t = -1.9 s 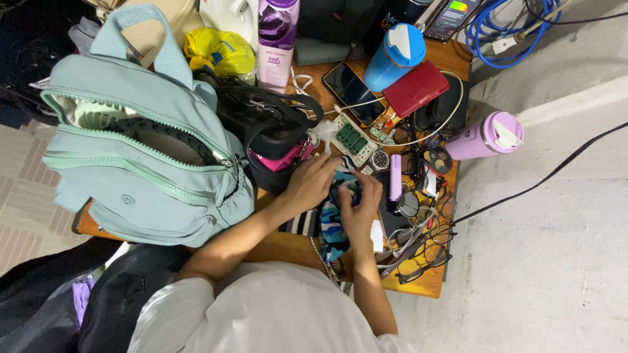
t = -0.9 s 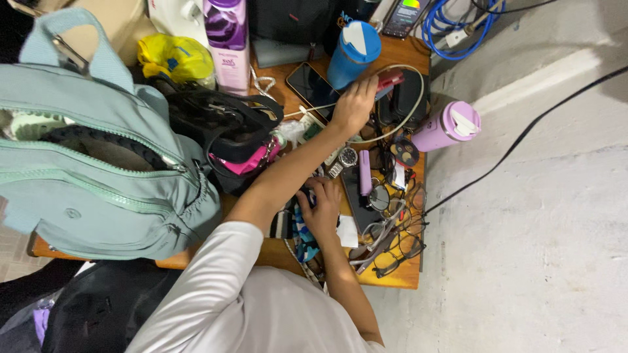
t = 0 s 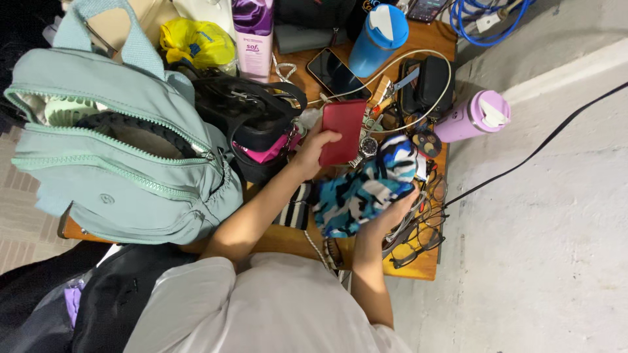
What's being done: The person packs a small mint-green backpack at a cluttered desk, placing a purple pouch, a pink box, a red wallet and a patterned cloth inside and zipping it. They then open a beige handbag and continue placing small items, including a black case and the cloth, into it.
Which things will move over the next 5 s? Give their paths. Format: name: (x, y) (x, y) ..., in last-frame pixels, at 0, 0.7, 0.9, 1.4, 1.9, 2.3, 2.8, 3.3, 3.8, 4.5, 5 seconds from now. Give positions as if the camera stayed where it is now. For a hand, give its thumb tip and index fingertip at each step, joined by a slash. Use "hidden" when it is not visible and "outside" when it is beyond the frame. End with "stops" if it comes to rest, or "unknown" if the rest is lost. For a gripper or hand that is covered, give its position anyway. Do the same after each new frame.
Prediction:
red wallet: (342, 132) (318, 167) (326, 155) (335, 157) (340, 160) (343, 163) (348, 157) (342, 147) (372, 143) (344, 148) (340, 155)
blue patterned cloth: (365, 191) (349, 180) (351, 167) (340, 204) (331, 211) (331, 211) (331, 211) (340, 203) (347, 165) (314, 202) (314, 202)
left hand: (337, 135)/(342, 115) (323, 131)/(349, 141) (323, 136)/(348, 141) (335, 138)/(335, 130) (340, 162)/(338, 130) (341, 150)/(344, 127) (326, 146)/(339, 122) (323, 136)/(326, 111) (328, 149)/(341, 129) (336, 165)/(338, 120) (335, 180)/(344, 133)
right hand: (411, 189)/(402, 177) (317, 167)/(328, 140) (323, 167)/(342, 139) (366, 166)/(366, 154) (350, 175)/(364, 156) (369, 181)/(370, 179) (395, 173)/(391, 172) (340, 206)/(346, 196) (328, 164)/(339, 135) (376, 167)/(376, 160) (361, 154)/(367, 151)

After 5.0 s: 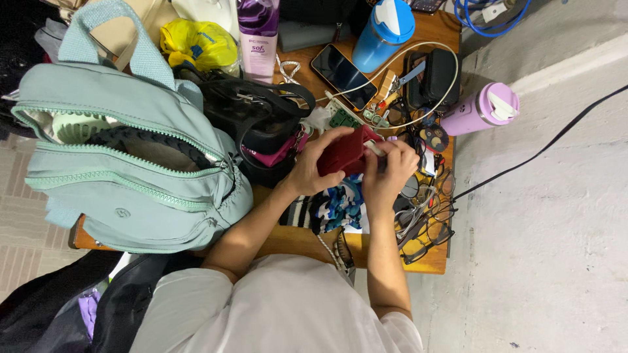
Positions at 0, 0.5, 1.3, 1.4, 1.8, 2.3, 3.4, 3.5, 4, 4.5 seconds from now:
red wallet: (346, 152) (352, 155) (353, 162) (350, 156) (350, 151) (357, 165) (343, 165) (345, 165) (361, 164) (344, 139)
left hand: (343, 178)/(350, 130) (340, 170)/(350, 132) (350, 181)/(352, 139) (348, 177)/(349, 135) (347, 168)/(346, 128) (352, 183)/(355, 139) (341, 163)/(332, 139) (334, 165)/(332, 139) (345, 157)/(350, 133) (325, 129)/(335, 126)
right hand: (366, 150)/(373, 147) (360, 169)/(362, 169) (356, 182)/(362, 169) (353, 180)/(359, 165) (351, 177)/(354, 160) (358, 182)/(361, 176) (346, 192)/(344, 192) (351, 192)/(351, 192) (385, 175)/(401, 162) (380, 183)/(384, 170)

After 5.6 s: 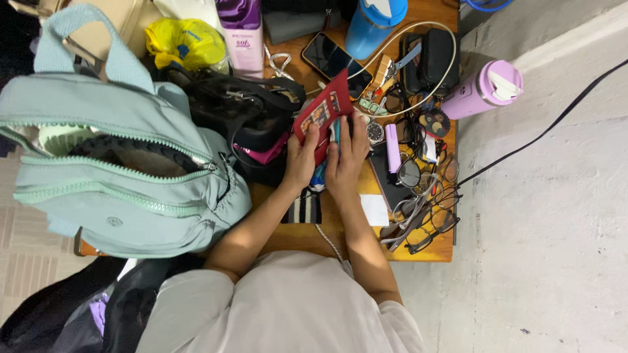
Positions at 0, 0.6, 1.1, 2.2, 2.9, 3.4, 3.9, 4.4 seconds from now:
red wallet: (325, 112) (323, 117) (326, 116) (353, 143) (360, 148) (342, 131) (350, 137) (357, 147)
blue patterned cloth: (328, 157) (352, 172) (347, 193) (347, 193) (347, 193) (350, 185) (378, 150) (362, 171)
left hand: (313, 126)/(323, 118) (289, 120)/(305, 106) (282, 118)/(312, 105) (348, 154)/(338, 121) (353, 164)/(346, 116) (340, 139)/(331, 110) (349, 157)/(344, 127) (345, 145)/(344, 118)
right hand: (335, 142)/(345, 117) (365, 157)/(383, 135) (352, 166)/(364, 150) (365, 157)/(372, 162) (369, 163)/(401, 143) (348, 181)/(368, 162) (341, 172)/(341, 146) (368, 170)/(388, 135)

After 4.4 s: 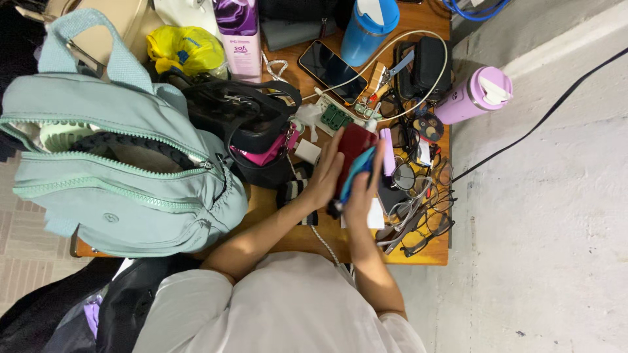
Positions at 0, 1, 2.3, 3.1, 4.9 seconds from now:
red wallet: (353, 152) (342, 159) (320, 158) (349, 158) (351, 160)
blue patterned cloth: (357, 175) (357, 156) (350, 181) (350, 222) (350, 222)
left hand: (342, 149)/(340, 124) (337, 176)/(347, 141) (336, 161)/(328, 134) (347, 19)/(347, 12) unknown
right hand: (363, 174)/(383, 140) (346, 177)/(368, 145) (357, 174)/(354, 172) (344, 169)/(352, 151) (350, 160)/(353, 144)

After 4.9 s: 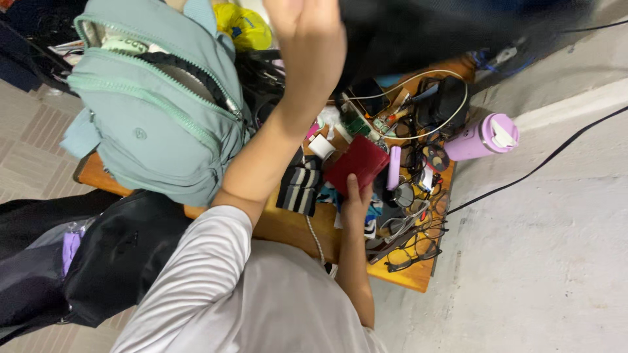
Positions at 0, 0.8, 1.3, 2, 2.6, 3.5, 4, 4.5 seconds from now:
red wallet: (357, 166) (387, 163) (404, 162) (330, 181) stops
black zip bag with logo: hidden (412, 121) (433, 109) (352, 116) stops
mint-green backpack: (159, 103) (159, 103) (159, 103) (181, 101) (184, 100) (184, 97) (184, 100) (182, 118)
right hand: (353, 175)/(359, 162) (400, 177)/(422, 166) (399, 172)/(407, 175) (335, 191)/(343, 182) (260, 127)/(262, 111) (252, 138)/(264, 121) (262, 141)/(266, 136) (240, 119)/(253, 94)

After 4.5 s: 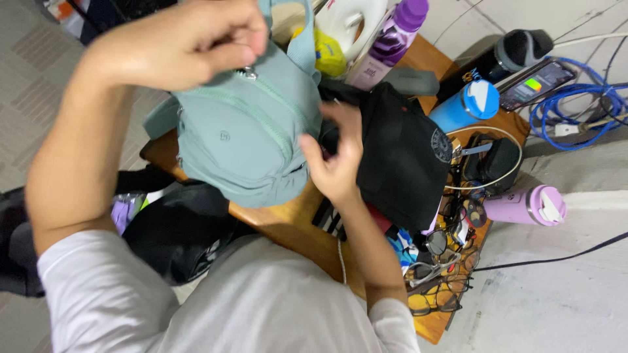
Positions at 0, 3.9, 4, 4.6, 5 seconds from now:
black zip bag with logo: (402, 157) (402, 157) (402, 157) (404, 161) (422, 176)
mint-green backpack: (250, 123) (457, 27) stops
left hand: (252, 57)/(253, 51) outside outside (397, 125)/(392, 112) (472, 150)/(460, 137)
right hand: (301, 135)/(320, 116) (466, 73)/(497, 47) (460, 85)/(490, 60) (410, 189)/(426, 174) (391, 202)/(473, 177)

